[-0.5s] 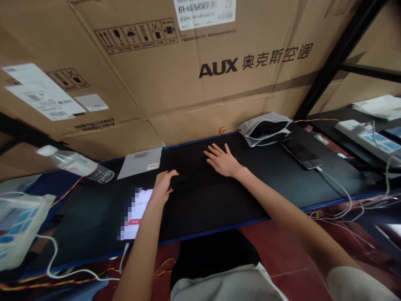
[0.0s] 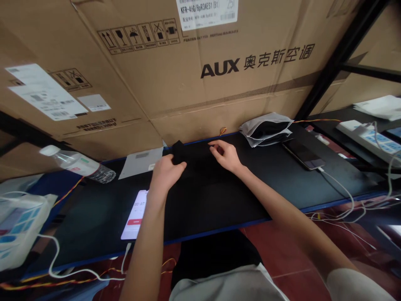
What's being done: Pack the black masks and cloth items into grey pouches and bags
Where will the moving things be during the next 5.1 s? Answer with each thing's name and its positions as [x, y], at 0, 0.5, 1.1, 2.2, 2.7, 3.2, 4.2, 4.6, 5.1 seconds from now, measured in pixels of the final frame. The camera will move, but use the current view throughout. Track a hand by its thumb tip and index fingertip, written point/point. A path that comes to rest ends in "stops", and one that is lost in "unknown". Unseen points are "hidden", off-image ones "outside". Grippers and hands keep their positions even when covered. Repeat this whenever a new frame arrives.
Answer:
black cloth item: [202, 164] [226, 164] [217, 164] [223, 160] [226, 163] [225, 163] [215, 171] [218, 165] [215, 155]
translucent grey zip pouch: [142, 162] [142, 162] [142, 162] [142, 162] [142, 162] [142, 162] [174, 178] [176, 175] [176, 172]
right hand: [211, 147]/[208, 145] [212, 148]/[216, 144] [222, 154]/[226, 140] [233, 138]/[232, 134] [225, 145]/[226, 149] [224, 145]/[221, 143] [215, 169]/[227, 166] [217, 161]/[220, 154] [216, 151]/[216, 146]

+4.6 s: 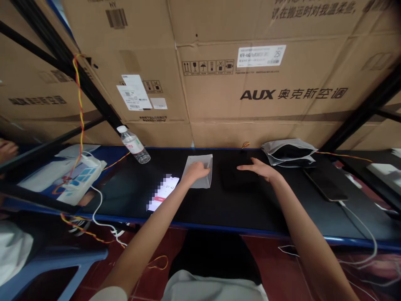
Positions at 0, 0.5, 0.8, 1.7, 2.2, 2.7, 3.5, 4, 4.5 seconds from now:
black cloth item: [237, 171] [238, 160] [231, 162] [228, 165] [226, 167] [227, 167] [227, 166] [227, 165] [222, 167]
translucent grey zip pouch: [198, 171] [199, 168] [203, 166] [204, 170] [200, 173] [204, 174] [205, 182] [206, 168] [206, 160]
left hand: [209, 170]/[204, 174] [205, 167]/[206, 169] [208, 164]/[208, 166] [207, 163]/[208, 168] [208, 165]/[209, 171] [215, 168]/[216, 174] [215, 170]/[213, 175] [223, 165]/[223, 168] [212, 186]/[206, 190]
right hand: [238, 167]/[241, 162] [240, 157]/[239, 154] [232, 162]/[236, 155] [228, 166]/[235, 159] [226, 169]/[228, 161] [224, 165]/[226, 163] unknown

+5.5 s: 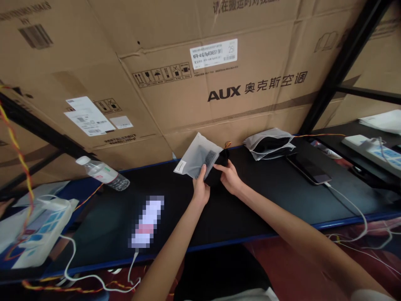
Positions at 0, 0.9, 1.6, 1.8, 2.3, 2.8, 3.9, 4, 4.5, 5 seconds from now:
black cloth item: [212, 165] [216, 165] [213, 164] [208, 170] [208, 172] [207, 180] [200, 178] [197, 181] [193, 180] [197, 176]
translucent grey zip pouch: [197, 158] [205, 160] [204, 164] [200, 170] [202, 172] [200, 181] [193, 176] [192, 178] [192, 176] [196, 172]
left hand: [205, 165]/[204, 162] [215, 167]/[208, 162] [219, 172]/[218, 166] [203, 169]/[205, 166] [214, 179]/[211, 174] [214, 178]/[210, 172] [203, 188]/[198, 175] [197, 191]/[184, 180] [189, 188]/[181, 180] [187, 182]/[180, 184]
right hand: [215, 164]/[220, 159] [220, 159]/[223, 161] [210, 162]/[210, 164] [211, 162]/[209, 166] [213, 163]/[207, 169] [216, 161]/[215, 169] [209, 174]/[208, 161] [210, 181]/[204, 165] [205, 178]/[208, 171] [211, 170]/[215, 170]

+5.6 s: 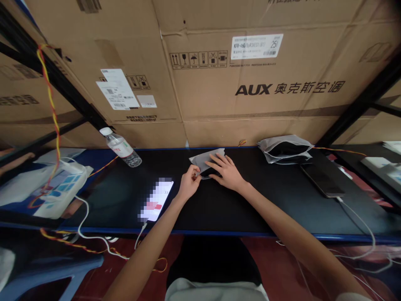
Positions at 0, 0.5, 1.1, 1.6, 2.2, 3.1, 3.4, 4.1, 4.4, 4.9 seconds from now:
left hand: [200, 176]/[199, 173] [205, 176]/[200, 174] [204, 170]/[203, 180] [197, 171]/[194, 171] [202, 173]/[202, 163] [217, 175]/[218, 174] [229, 171]/[229, 166] [221, 164]/[222, 164] [219, 163]/[219, 165] [222, 166]/[220, 163]
right hand: [212, 174]/[206, 163] [222, 166]/[219, 164] [217, 167]/[219, 162] [222, 174]/[221, 155] [230, 165]/[226, 160] [233, 173]/[233, 169] [230, 168]/[231, 168] [225, 164]/[225, 164] stops

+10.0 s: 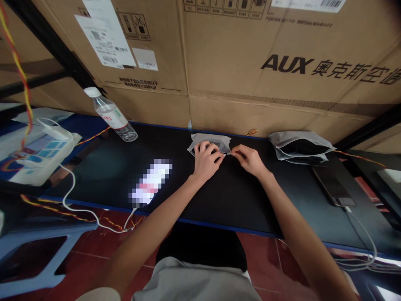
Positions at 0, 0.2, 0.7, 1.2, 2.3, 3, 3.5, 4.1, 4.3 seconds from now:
black cloth item: [209, 148] [209, 148] [214, 148] [225, 147] [229, 148] [229, 147] [229, 146] [224, 150] [225, 148]
translucent grey zip pouch: [209, 145] [210, 144] [214, 144] [224, 143] [227, 144] [228, 142] [228, 142] stops
left hand: [224, 155]/[223, 158] [223, 155]/[222, 158] [221, 154]/[221, 159] [222, 154]/[221, 157] [221, 153]/[220, 154] [221, 156]/[224, 155] [220, 155]/[221, 155] [211, 154]/[212, 154] [209, 152]/[210, 152]
right hand: [233, 154]/[231, 155] [233, 153]/[232, 154] [238, 150]/[238, 150] [249, 143]/[249, 143] [237, 150]/[236, 141] [225, 156]/[225, 155] [225, 156]/[224, 155] [236, 159]/[235, 161] [240, 156]/[239, 156]

